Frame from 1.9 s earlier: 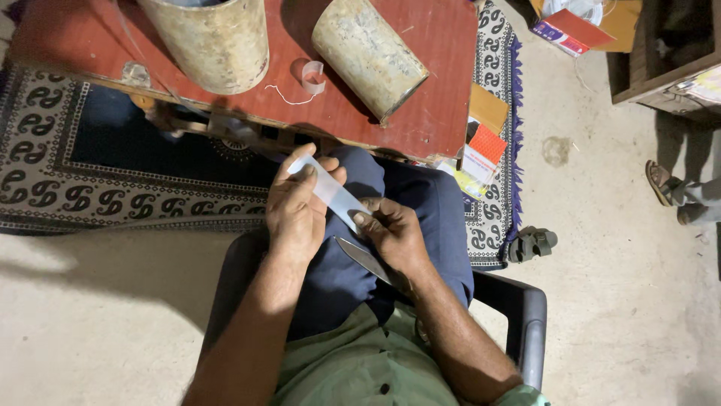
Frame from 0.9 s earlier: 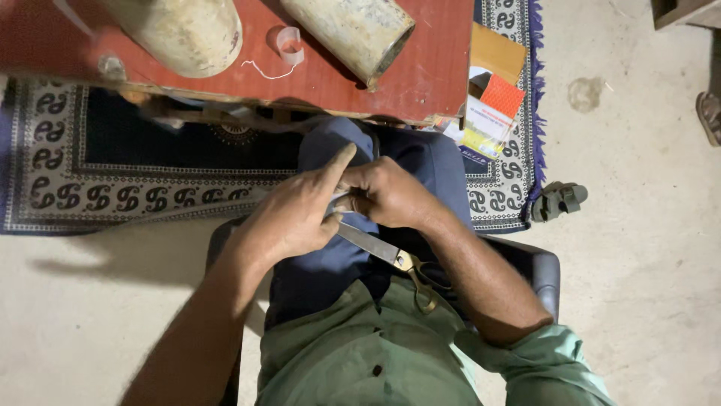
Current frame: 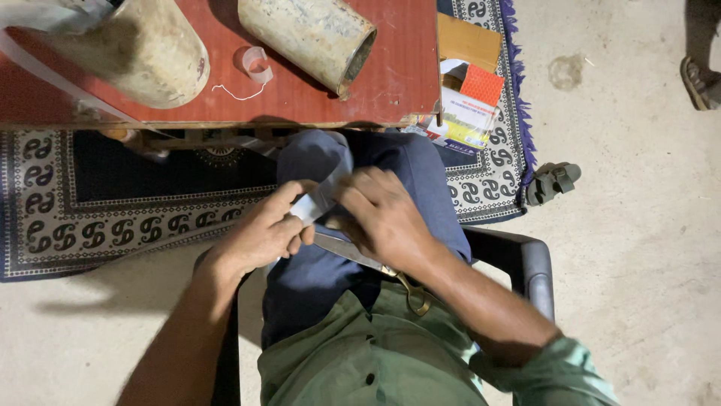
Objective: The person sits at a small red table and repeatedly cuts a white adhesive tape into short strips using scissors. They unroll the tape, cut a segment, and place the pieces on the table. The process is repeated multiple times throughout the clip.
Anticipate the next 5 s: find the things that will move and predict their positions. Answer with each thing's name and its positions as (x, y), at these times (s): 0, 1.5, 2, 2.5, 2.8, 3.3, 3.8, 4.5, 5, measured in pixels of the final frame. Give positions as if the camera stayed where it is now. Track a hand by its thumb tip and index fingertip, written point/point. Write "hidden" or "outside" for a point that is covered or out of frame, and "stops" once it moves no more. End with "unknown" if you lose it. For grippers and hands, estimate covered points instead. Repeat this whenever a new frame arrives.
brass-handled scissors: (383, 268) (408, 271) (370, 267) (360, 263) (364, 268) (392, 276) (347, 257) stops
long translucent white tape: (331, 183) (341, 182) (341, 181) (341, 182) (346, 170) (346, 170) (346, 170) (346, 170) (363, 210)
short translucent tape strip: (302, 211) (294, 226) (290, 233) (290, 236) (281, 254) (279, 230) (322, 246) (309, 212) (313, 281)
short translucent tape strip: hidden hidden hidden hidden hidden (300, 221) (346, 213) (392, 286) (376, 278)
left hand: (303, 219)/(321, 197) (297, 231)/(307, 237) (300, 232)/(308, 238) (301, 233)/(308, 238) (300, 215)/(303, 221) (291, 200)/(290, 190) (327, 225)/(330, 213) (314, 191)/(304, 184) (336, 257)/(334, 254)
right hand: (335, 222)/(335, 196) (431, 314)/(436, 302) (389, 311)/(396, 305) (375, 303)/(396, 305) (384, 314)/(402, 308) (440, 311)/(434, 285) (378, 253)/(377, 249) (392, 285)/(393, 257) (374, 244)/(365, 210)

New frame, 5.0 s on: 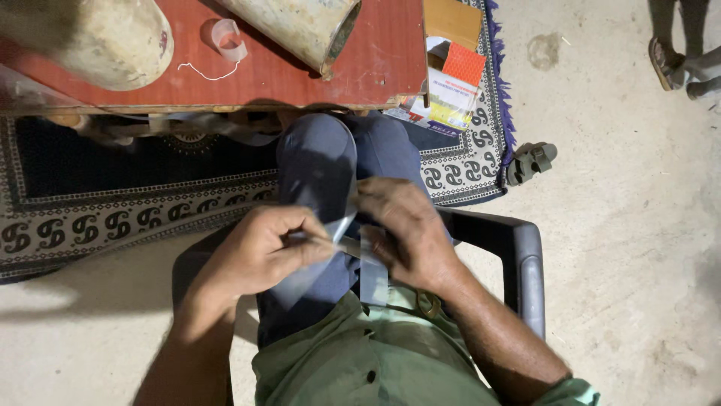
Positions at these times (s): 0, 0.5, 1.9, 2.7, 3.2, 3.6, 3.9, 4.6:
long translucent white tape: (350, 197) (341, 147) (348, 150) (353, 158) (352, 155) (315, 200) (346, 117) (268, 150)
short translucent tape strip: (302, 276) (253, 184) (312, 176) (294, 177) (294, 179) (294, 198) (314, 199) hidden
left hand: (325, 250)/(323, 246) (242, 184)/(242, 167) (288, 145)/(305, 134) (260, 142)/(277, 135) (260, 147)/(274, 138) (293, 171)/(269, 121) (315, 206)/(312, 192) (318, 198)/(313, 198)
right hand: (365, 234)/(355, 200) (355, 188)/(348, 194) (337, 207)/(339, 213) (336, 207)/(336, 211) (334, 206)/(335, 215) (339, 203)/(338, 197) (338, 205)/(334, 193) (340, 194)/(334, 177)

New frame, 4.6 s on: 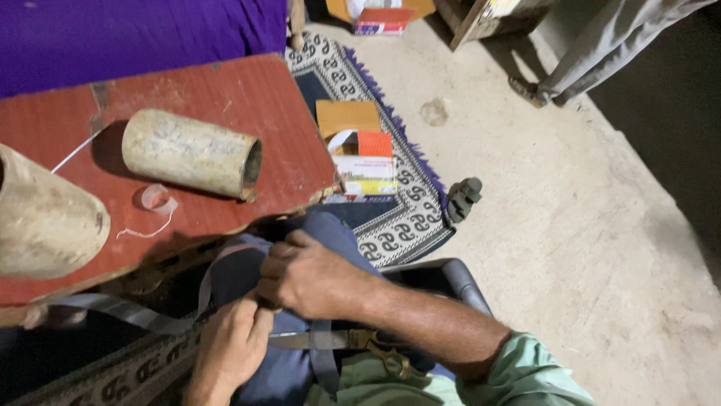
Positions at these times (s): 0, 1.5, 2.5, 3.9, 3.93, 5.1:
brass-handled scissors: (355, 339) (392, 346) (350, 334) (363, 337) (366, 338) (352, 342)
long translucent white tape: (208, 282) (279, 275) (290, 277) (278, 274) (278, 274) (282, 322)
short translucent tape strip: hidden (261, 316) (274, 314) (267, 319) (264, 318) (206, 335)
short translucent tape strip: hidden hidden hidden (263, 318) (260, 317) (206, 333)
left hand: (267, 307)/(264, 308) (264, 321)/(277, 333) (278, 316)/(291, 330) (270, 320)/(280, 334) (266, 318)/(276, 332) (203, 304)/(217, 307)
right hand: (272, 299)/(264, 286) (428, 385)/(432, 375) (372, 374)/(392, 360) (387, 374)/(400, 368) (389, 377)/(402, 366) (299, 292)/(288, 287)

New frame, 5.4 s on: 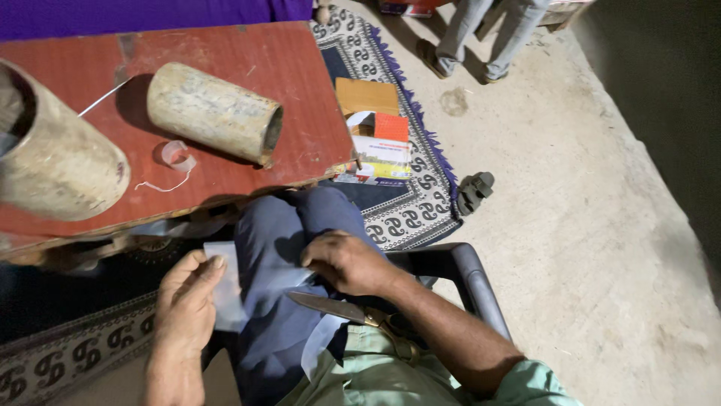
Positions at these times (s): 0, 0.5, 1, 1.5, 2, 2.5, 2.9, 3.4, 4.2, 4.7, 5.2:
short translucent tape strip: (225, 286) (253, 286) (273, 284) (278, 277) (307, 239) (327, 227) (324, 244) (316, 243) (291, 253) (277, 244) (287, 264)
short translucent tape strip: (226, 284) (252, 284) (271, 284) (270, 281) (223, 266) (151, 216) (130, 156) (136, 164) stops
left hand: (216, 259)/(222, 261) (245, 259)/(253, 251) (249, 259)/(251, 249) (250, 261)/(247, 256) (197, 246)/(194, 245) (138, 227)/(125, 223) (106, 164)/(107, 157) (173, 185)/(170, 192) (263, 228)/(262, 216) (249, 228)/(246, 210) (273, 241)/(272, 229)
right hand: (312, 271)/(307, 263) (263, 292)/(268, 271) (265, 259)/(271, 259) (272, 259)/(277, 261) (308, 220)/(314, 225) (330, 210)/(334, 211) (327, 228)/(333, 229) (317, 227)/(321, 226) (287, 238)/(290, 232) (286, 251)/(280, 240) (285, 247)/(279, 235)

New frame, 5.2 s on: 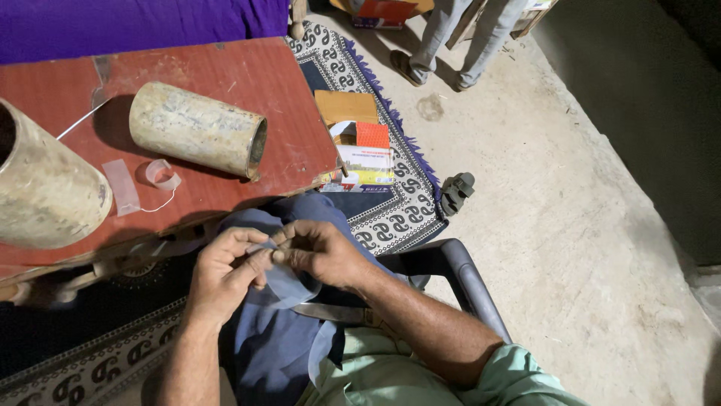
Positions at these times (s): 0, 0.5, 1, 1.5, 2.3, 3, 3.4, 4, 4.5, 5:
long translucent white tape: (287, 299) (287, 299) (287, 299) (293, 288) (309, 228) (269, 231) (255, 236) (248, 236) (248, 239) (256, 263)
short translucent tape strip: (282, 274) (272, 260) (277, 260) (239, 237) (254, 268) (264, 264) (262, 243) (258, 238) (253, 238) (255, 264)
left hand: (266, 253)/(264, 241) (245, 243)/(238, 219) (260, 242)/(250, 221) (209, 228)/(187, 209) (242, 238)/(246, 240) (264, 233)/(263, 229) (249, 225)/(244, 235) (240, 225)/(233, 235) (230, 224)/(227, 235) (266, 262)/(235, 196)
right hand: (279, 258)/(272, 247) (281, 242)/(270, 235) (291, 237)/(280, 238) (300, 237)/(293, 239) (320, 239)/(324, 241) (285, 240)/(284, 242) (277, 256)/(275, 246) (282, 253)/(276, 244) (288, 246)/(283, 239) (284, 260)/(263, 207)

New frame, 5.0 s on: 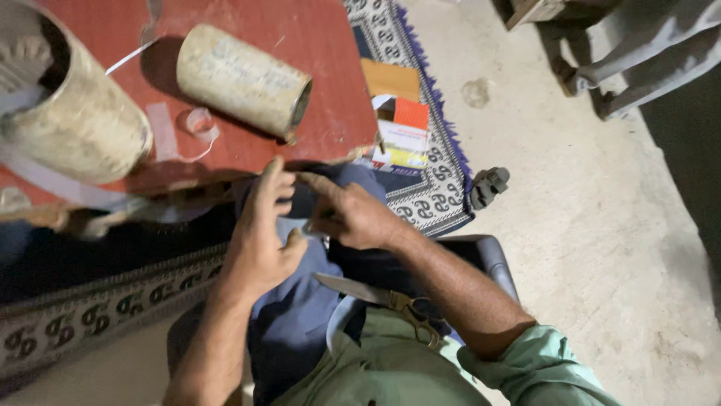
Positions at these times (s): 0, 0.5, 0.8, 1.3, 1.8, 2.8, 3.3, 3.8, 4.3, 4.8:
brass-handled scissors: (389, 299) (389, 299) (389, 299) (389, 299) (385, 296) (408, 307) (380, 300) (356, 288) (351, 290) (372, 293)
long translucent white tape: (291, 231) (306, 239) (303, 225) (122, 195) (317, 200) (309, 221) (311, 219) (313, 220) (313, 219) (317, 223)
short translucent tape strip: (287, 231) (302, 240) (298, 227) (300, 225) (302, 222) (288, 237) (290, 236) (290, 238) (285, 239) (274, 226)
left hand: (298, 230)/(278, 159) (294, 228)/(274, 164) (293, 224)/(277, 175) (302, 231)/(302, 227) (303, 221)/(306, 237) (287, 236)/(289, 254) (288, 235)/(297, 245) (289, 232)/(289, 245) (287, 233)/(287, 239) (276, 221)/(276, 227)
right hand: (315, 230)/(302, 174) (308, 230)/(288, 166) (316, 217)/(286, 169) (309, 229)/(281, 200) (394, 298)/(396, 288) (430, 332)/(437, 328) (416, 332)/(400, 335) (373, 316)/(370, 324) (365, 321)/(367, 330) (388, 334)/(395, 319)

